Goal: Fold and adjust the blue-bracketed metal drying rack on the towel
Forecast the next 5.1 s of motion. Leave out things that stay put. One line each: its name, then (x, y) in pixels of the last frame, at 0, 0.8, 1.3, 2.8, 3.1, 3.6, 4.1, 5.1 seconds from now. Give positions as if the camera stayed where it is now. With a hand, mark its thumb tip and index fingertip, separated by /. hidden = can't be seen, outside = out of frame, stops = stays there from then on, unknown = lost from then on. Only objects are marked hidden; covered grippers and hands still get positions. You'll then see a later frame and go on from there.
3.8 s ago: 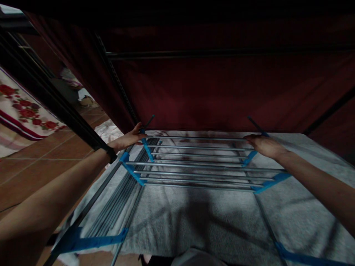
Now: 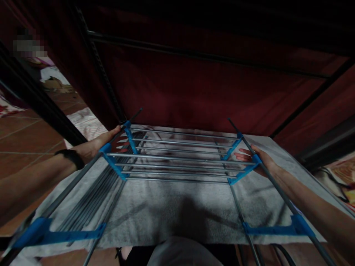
left hand: (122, 127)/(130, 134) (117, 118)/(125, 131) unknown
right hand: (250, 146)/(237, 150) (250, 145)/(243, 151) (234, 112)/(233, 109) (230, 186)/(234, 178) (227, 188)/(232, 178) unknown

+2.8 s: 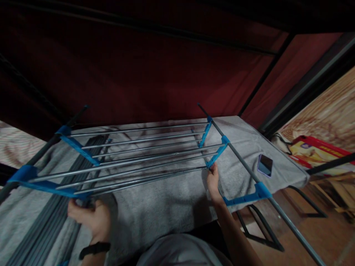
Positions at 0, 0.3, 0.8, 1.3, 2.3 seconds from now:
left hand: (104, 199)/(77, 194) (154, 187)/(160, 176) (166, 177)/(171, 172) (165, 175)/(172, 168) (166, 173)/(171, 167)

